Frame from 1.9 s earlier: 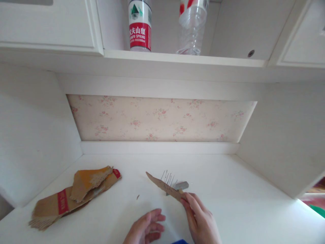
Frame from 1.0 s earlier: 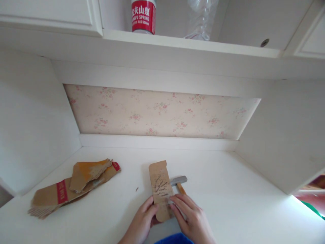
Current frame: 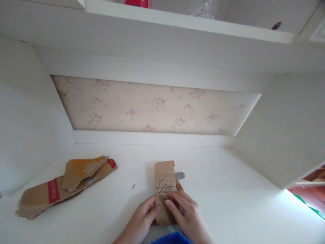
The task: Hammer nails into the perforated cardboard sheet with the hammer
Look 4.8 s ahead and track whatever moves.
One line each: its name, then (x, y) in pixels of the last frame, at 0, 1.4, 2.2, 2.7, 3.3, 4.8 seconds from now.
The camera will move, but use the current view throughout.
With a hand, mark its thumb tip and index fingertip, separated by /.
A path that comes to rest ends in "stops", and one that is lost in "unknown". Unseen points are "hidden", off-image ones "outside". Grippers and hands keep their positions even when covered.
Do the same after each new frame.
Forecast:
perforated cardboard sheet: (166, 190) (167, 194) (165, 191) (167, 195) (168, 196) (163, 190)
left hand: (163, 205)/(169, 194) (164, 209)/(170, 196) (161, 204)/(166, 198) (161, 206)/(165, 198) (161, 205)/(165, 199) (155, 201)/(159, 194)
right hand: (168, 202)/(165, 196) (170, 203)/(164, 197) (183, 191)/(178, 192) (171, 204)/(164, 207) (172, 205)/(160, 205) (178, 193)/(172, 193)

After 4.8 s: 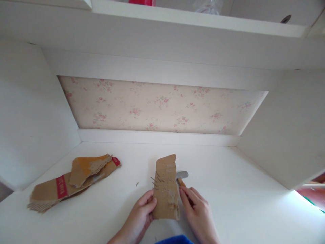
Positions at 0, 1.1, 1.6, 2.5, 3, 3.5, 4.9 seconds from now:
perforated cardboard sheet: (166, 188) (175, 197) (174, 197) (175, 198) (157, 180) stops
left hand: (159, 198)/(162, 192) (171, 215)/(179, 206) (165, 206)/(171, 201) (166, 205)/(172, 201) (155, 197)/(156, 188) stops
right hand: (181, 191)/(176, 191) (175, 196)/(170, 197) (179, 198)/(173, 189) (175, 201)/(167, 202) (177, 190)/(172, 193) (177, 199)/(174, 207) (172, 202)/(164, 190)

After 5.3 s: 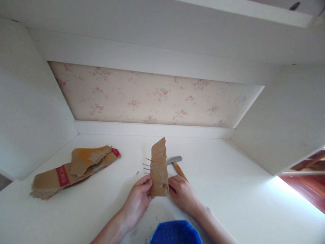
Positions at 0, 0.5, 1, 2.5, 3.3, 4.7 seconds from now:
perforated cardboard sheet: (159, 169) (159, 168) (158, 168) (159, 169) (162, 172) (173, 179)
wooden-handled hammer: (180, 171) (182, 175) (202, 186) (208, 190) stops
left hand: (156, 181)/(158, 177) (156, 180)/(157, 176) (156, 181)/(156, 176) (156, 182)/(157, 177) (158, 182)/(158, 177) (169, 191)/(174, 185)
right hand: (168, 185)/(162, 185) (183, 183)/(179, 174) (201, 186)/(189, 173) (173, 185)/(167, 185) (182, 177)/(176, 176) (171, 188)/(166, 185)

